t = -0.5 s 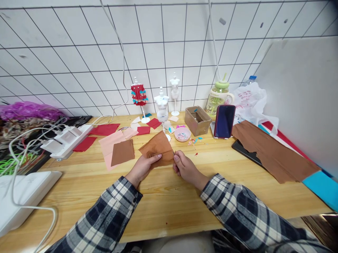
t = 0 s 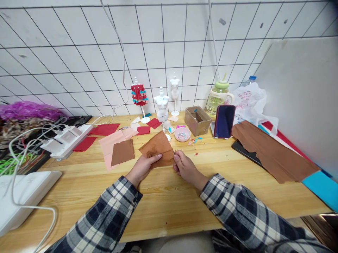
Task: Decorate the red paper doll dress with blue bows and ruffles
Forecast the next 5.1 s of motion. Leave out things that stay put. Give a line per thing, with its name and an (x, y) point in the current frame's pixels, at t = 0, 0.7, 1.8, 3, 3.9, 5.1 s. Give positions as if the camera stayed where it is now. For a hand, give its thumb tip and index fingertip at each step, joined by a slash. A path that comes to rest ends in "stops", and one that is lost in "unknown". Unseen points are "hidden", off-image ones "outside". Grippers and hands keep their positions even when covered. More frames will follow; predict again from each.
left hand: (163, 155)/(164, 146) (162, 155)/(164, 146) (162, 156)/(164, 147) (162, 156)/(164, 148) (163, 156)/(164, 147) (157, 149)/(157, 143)
right hand: (174, 156)/(174, 160) (174, 155)/(174, 161) (175, 155)/(174, 160) (174, 156)/(174, 160) (177, 153)/(177, 158) (180, 152)/(178, 158)

